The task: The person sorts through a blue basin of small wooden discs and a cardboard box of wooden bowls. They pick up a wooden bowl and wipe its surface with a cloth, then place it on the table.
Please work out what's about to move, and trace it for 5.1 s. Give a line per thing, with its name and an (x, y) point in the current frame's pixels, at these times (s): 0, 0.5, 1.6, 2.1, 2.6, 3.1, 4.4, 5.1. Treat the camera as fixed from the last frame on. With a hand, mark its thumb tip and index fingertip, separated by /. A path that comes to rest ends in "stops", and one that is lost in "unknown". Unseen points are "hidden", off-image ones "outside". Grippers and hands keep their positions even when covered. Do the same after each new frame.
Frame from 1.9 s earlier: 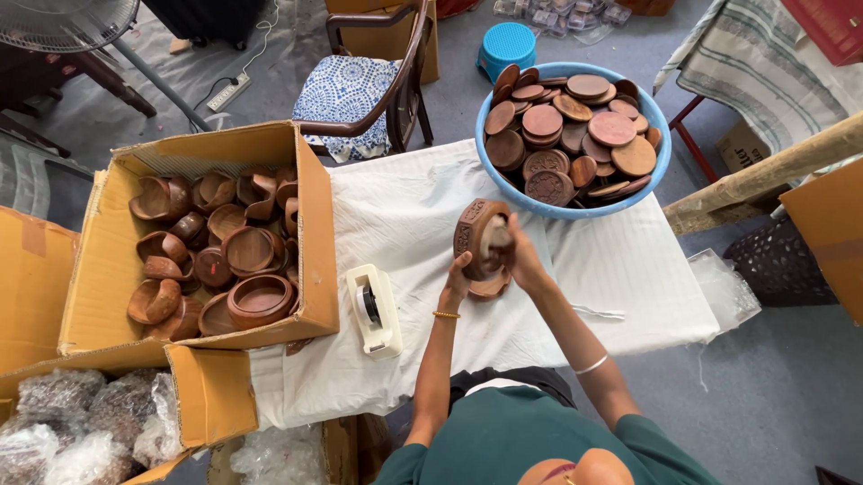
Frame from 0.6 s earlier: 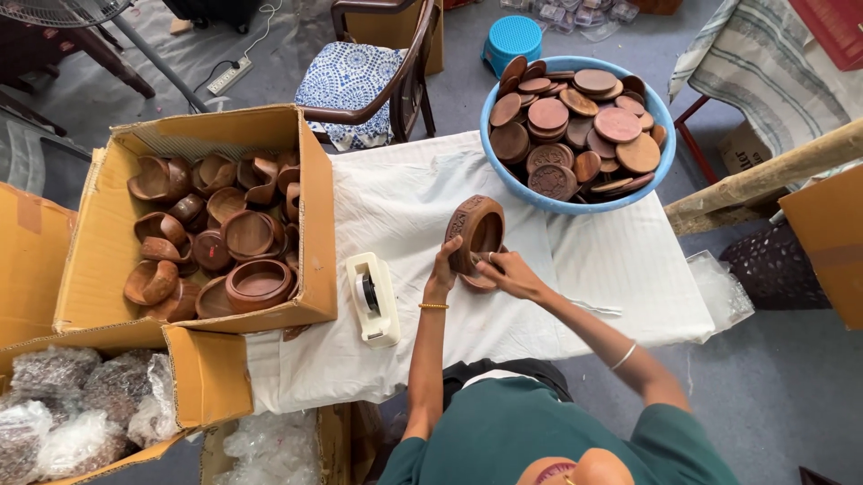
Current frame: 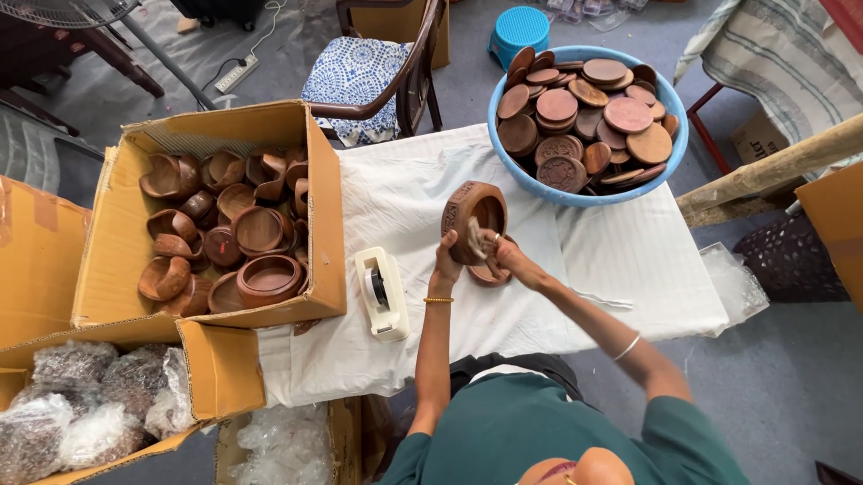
carved octagonal wooden bowl: (473, 222) (473, 222) (469, 225) (470, 225) (471, 228) (477, 231) (484, 238) (475, 232)
small beige cloth: (476, 237) (486, 209) (485, 212) (472, 235) (478, 223) (480, 218) (483, 241) (488, 236)
right hand: (511, 248)/(475, 230) (522, 217)/(485, 212) (496, 201)/(478, 211) (468, 262)/(462, 236) (459, 281)/(483, 223) (485, 237)/(471, 227) (480, 240)/(478, 225) (487, 245)/(485, 225)

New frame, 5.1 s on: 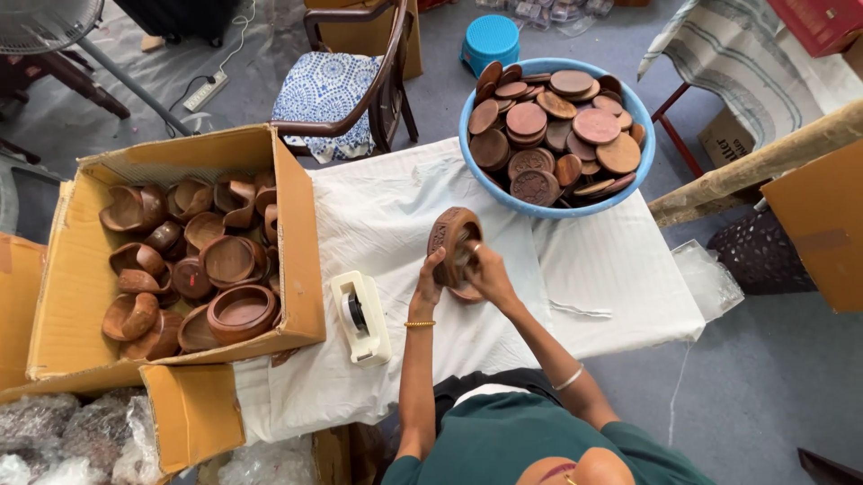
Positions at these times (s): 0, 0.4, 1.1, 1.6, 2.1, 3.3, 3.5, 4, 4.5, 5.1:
small beige cloth: (468, 251) (464, 240) (477, 236) (454, 269) (464, 239) (465, 237) (454, 261) (464, 248) (471, 237) (462, 238)
right hand: (467, 260)/(463, 240) (463, 250)/(462, 232) (518, 224)/(465, 226) (457, 287)/(455, 262) (484, 246)/(467, 231) (456, 250)/(456, 244) (454, 273)/(450, 263) (467, 258)/(467, 248) (462, 241)/(474, 239) (465, 248)/(471, 248)

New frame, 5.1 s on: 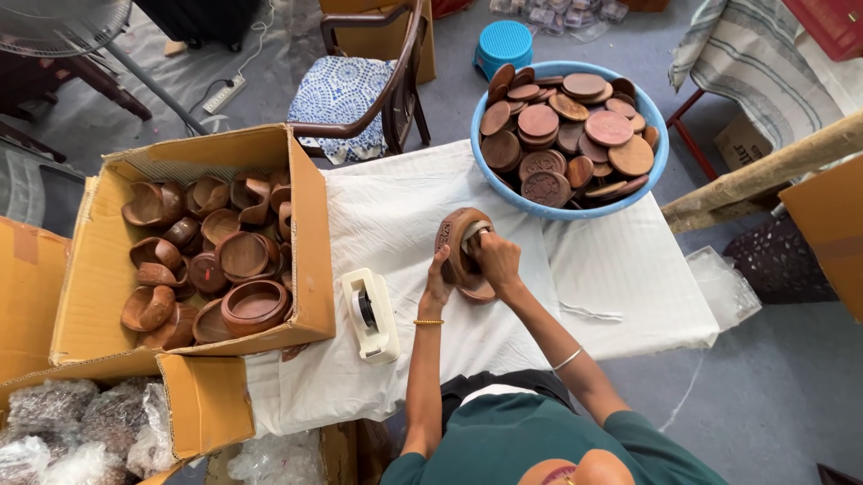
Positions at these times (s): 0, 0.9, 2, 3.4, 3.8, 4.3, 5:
carved octagonal wooden bowl: (462, 247) (467, 252) (472, 262) (476, 257) (464, 248) (467, 244) (461, 258)
small beige cloth: (473, 233) (477, 244) hidden (481, 256) (477, 250) (482, 241) (482, 237)
left hand: (445, 248)/(460, 238) (449, 250)/(463, 243) (470, 258)/(470, 244) (454, 251)/(470, 246) (450, 246)/(459, 240) (427, 240)/(470, 237) (473, 271)/(451, 261)
right hand: (476, 243)/(482, 243) (470, 259)/(469, 241) (473, 278)/(472, 276) (472, 261)/(471, 252) (478, 263)/(477, 246) (461, 262)/(469, 242) (476, 264)/(491, 253)

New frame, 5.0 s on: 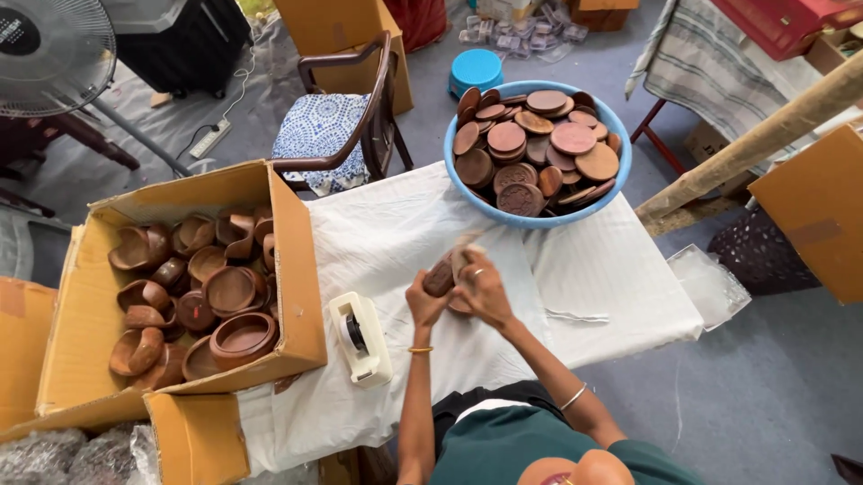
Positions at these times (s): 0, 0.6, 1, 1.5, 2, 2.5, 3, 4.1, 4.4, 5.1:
small beige cloth: (464, 252) (440, 270) (469, 240) (486, 262) (489, 280) (497, 287) (476, 252) (493, 255) (485, 254) (501, 263)
left hand: (459, 286)/(437, 277) (460, 284)/(447, 274) (462, 285)/(445, 269) (462, 284)/(453, 274) (447, 284)/(435, 266) (458, 289)/(446, 274) (460, 290)/(441, 271) (466, 286)/(450, 273) (465, 293)/(447, 270) (438, 274)/(436, 260)
right hand: (460, 278)/(474, 267) (445, 269)/(440, 258) (482, 243)/(463, 231) (443, 270)/(441, 256) (476, 243)/(465, 253) (482, 239)/(471, 258) (428, 270)/(435, 258) (443, 249)/(448, 254) (429, 271)/(436, 261) (494, 214)/(467, 231)

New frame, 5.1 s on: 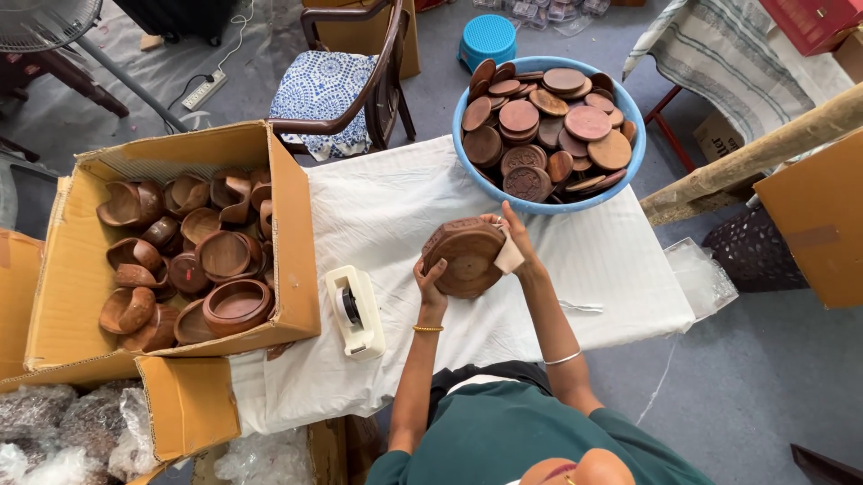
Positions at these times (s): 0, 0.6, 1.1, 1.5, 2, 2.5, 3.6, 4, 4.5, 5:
carved octagonal wooden bowl: (464, 257) (467, 246) (447, 243) (452, 246) (460, 248) (463, 254) (504, 254) (502, 259) (429, 249) (429, 242)
small beige cloth: (508, 253) (474, 255) (472, 258) (481, 264) (471, 266) (488, 274) (514, 285) (510, 294) (443, 272) (474, 259)
notched shallow wooden bowl: (472, 286) (472, 286) (472, 286) (472, 286) (472, 286) hidden (452, 271) (450, 273) (538, 246) (538, 246)
left hand: (443, 260)/(442, 245) (420, 259)/(437, 238) (409, 250)/(428, 238) (412, 249)/(430, 236) (437, 252)/(447, 257) (486, 268)/(470, 261) (459, 300)/(444, 282) (460, 304)/(439, 278) (471, 330)/(469, 289) (451, 312)/(452, 296)
right hand: (506, 202)/(476, 218) (456, 259)/(447, 229) (473, 205)/(459, 209) (436, 252)/(452, 218) (487, 219)/(470, 216) (499, 243)/(465, 239) (521, 256)/(512, 257) (518, 263)/(507, 275) (435, 246)/(449, 261) (452, 272)/(473, 254)

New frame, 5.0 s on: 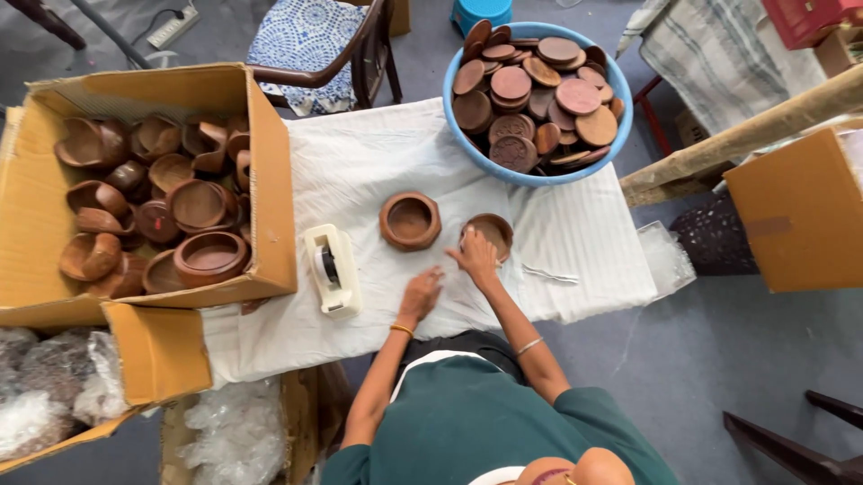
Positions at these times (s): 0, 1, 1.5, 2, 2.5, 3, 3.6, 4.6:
small beige cloth: (468, 236) (518, 180) (491, 117) (507, 138) (435, 229) (443, 219) (500, 134) (438, 226)
carved dark wooden disc: (512, 154) (512, 154) (513, 142) (495, 117) (425, 216) (421, 213) (421, 213) hidden
carved dark wooden disc: hidden hidden hidden hidden (502, 143) (502, 143) (491, 128) (424, 217)
left hand: (441, 288)/(443, 271) (435, 277)/(424, 248) (439, 275)/(427, 247) (433, 275)/(421, 251) (427, 277)/(416, 258) stops
right hand: (445, 248)/(467, 231) (502, 174)/(514, 164) (475, 113)/(500, 107) (494, 124)/(503, 125) (433, 227)/(427, 221) (438, 216)/(442, 215) (487, 134)/(497, 129) (431, 219)/(436, 214)

